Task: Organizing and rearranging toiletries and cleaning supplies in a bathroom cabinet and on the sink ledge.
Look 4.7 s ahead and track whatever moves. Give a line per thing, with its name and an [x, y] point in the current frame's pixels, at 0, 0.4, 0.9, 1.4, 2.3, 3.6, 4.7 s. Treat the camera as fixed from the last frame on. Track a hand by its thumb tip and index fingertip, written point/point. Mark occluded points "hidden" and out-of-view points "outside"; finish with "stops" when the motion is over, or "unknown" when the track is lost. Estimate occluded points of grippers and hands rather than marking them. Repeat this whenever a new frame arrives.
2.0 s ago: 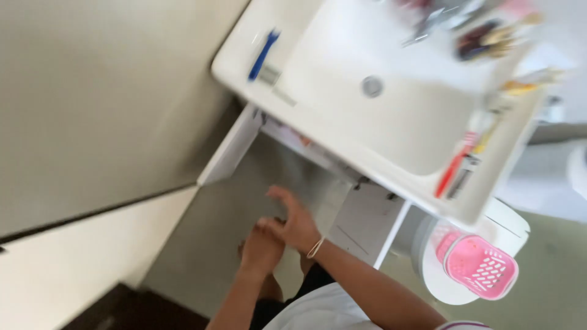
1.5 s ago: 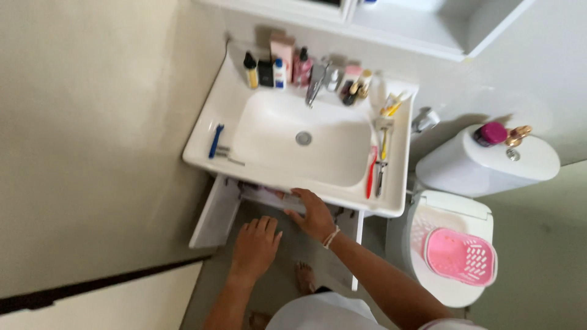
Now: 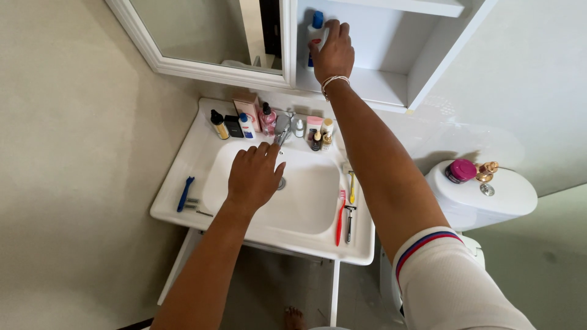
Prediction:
white lotion bottle with blue cap: [316, 39] [316, 42] [309, 77] [221, 275] [196, 307] [202, 310] [202, 312]
left hand: [282, 166]/[274, 150] [280, 169]/[273, 153] [260, 222]/[255, 206] [207, 300]/[182, 273] [207, 317]/[187, 295] [214, 320]/[193, 297] [219, 320]/[197, 299]
right hand: [310, 47]/[327, 27] [311, 45]/[328, 30] [301, 82]/[320, 72] [236, 269]/[233, 242] [208, 285]/[198, 270] [215, 299]/[203, 283] [212, 294]/[207, 279]

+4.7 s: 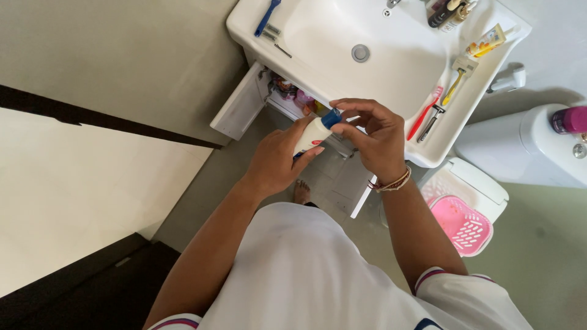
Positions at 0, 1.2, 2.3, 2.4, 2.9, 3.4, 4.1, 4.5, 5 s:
white lotion bottle with blue cap: [314, 134] [309, 135] [307, 139] [306, 140] [292, 161] [319, 117] [309, 81] [306, 79] [303, 80]
left hand: [322, 152]/[312, 117] [317, 149]/[308, 123] [315, 153]/[306, 128] [314, 153]/[305, 129] [294, 171]/[287, 154] [278, 170]/[271, 145] [273, 151]/[269, 132] [273, 142]/[269, 122] [274, 143]/[270, 124]
right hand: [335, 126]/[340, 108] [386, 70]/[383, 71] [380, 81]/[379, 89] [377, 85]/[374, 90] [303, 160]/[302, 147] [322, 121]/[328, 116] [311, 85]/[318, 78] [305, 79]/[310, 69] [309, 77]/[312, 72]

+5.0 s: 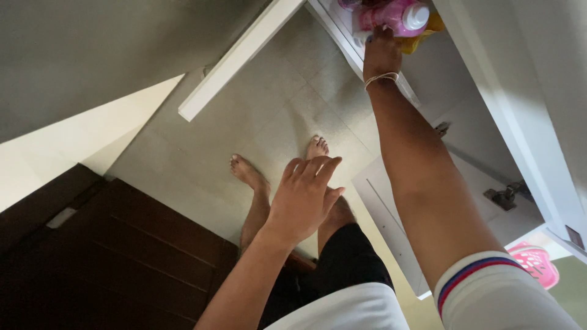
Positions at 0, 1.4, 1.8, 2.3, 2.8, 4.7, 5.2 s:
left hand: [340, 190]/[337, 158] [359, 247]/[358, 208] outside/[470, 297] outside outside outside outside
right hand: [374, 34]/[380, 26] [365, 182]/[367, 176] [536, 304]/[540, 298] outside outside outside unknown

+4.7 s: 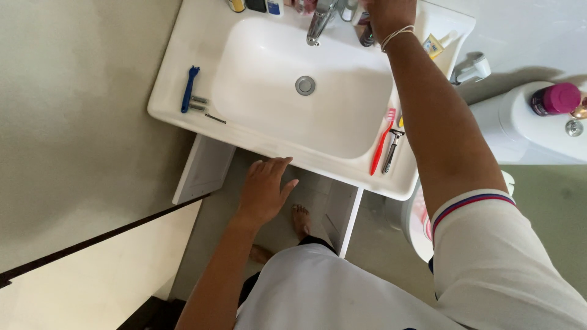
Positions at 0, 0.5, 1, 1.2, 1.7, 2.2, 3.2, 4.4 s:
pale tube with pink end: [364, 16] [346, 37] [320, 67] [306, 84] [304, 150] [318, 91] [311, 79] hidden
left hand: [296, 181]/[289, 158] [296, 185]/[289, 162] [291, 184]/[284, 162] [290, 187]/[282, 165] [278, 194]/[270, 174] [264, 177]/[256, 158] [271, 152]/[265, 136] [269, 143]/[262, 125]

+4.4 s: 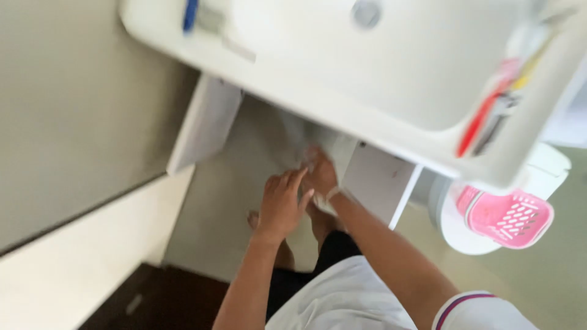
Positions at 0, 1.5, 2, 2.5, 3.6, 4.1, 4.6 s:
clear bottle with cream cap: hidden outside outside outside [353, 180] [367, 140] [369, 111]
left hand: [311, 191]/[305, 169] [379, 209]/[387, 180] [388, 205]/[389, 176] [377, 209]/[377, 181] [326, 230]/[321, 206] [321, 212]/[316, 191] [320, 200]/[315, 181]
right hand: [304, 163]/[307, 150] [571, 69]/outside outside outside [358, 187]/[359, 177] [373, 139]/[378, 131] [378, 110]/[383, 106]

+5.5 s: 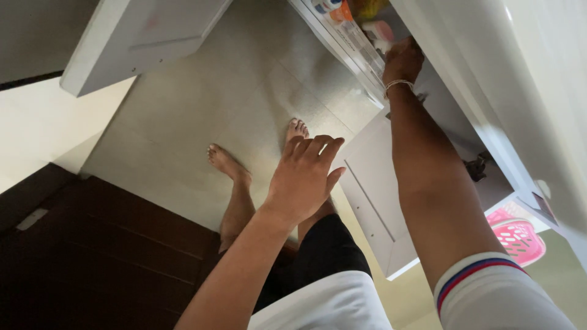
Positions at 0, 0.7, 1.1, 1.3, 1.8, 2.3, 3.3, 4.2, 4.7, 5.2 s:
yellow and white tube: hidden hidden outside outside outside outside outside [534, 160] [358, 231] [345, 221]
left hand: [341, 171]/[338, 140] [349, 167]/[347, 135] [374, 177]/[374, 141] [392, 193]/[396, 156] [437, 258]/[451, 217] [421, 265]/[435, 228] [409, 256]/[425, 218] [368, 238]/[377, 202] [354, 242]/[358, 221] [332, 232]/[334, 212]
right hand: [390, 49]/[406, 37] [357, 79]/[386, 71] [334, 141]/[351, 116] [351, 191]/[362, 164] [495, 183]/[520, 168] outside outside outside [390, 266]/[396, 263] [384, 255]/[389, 246]

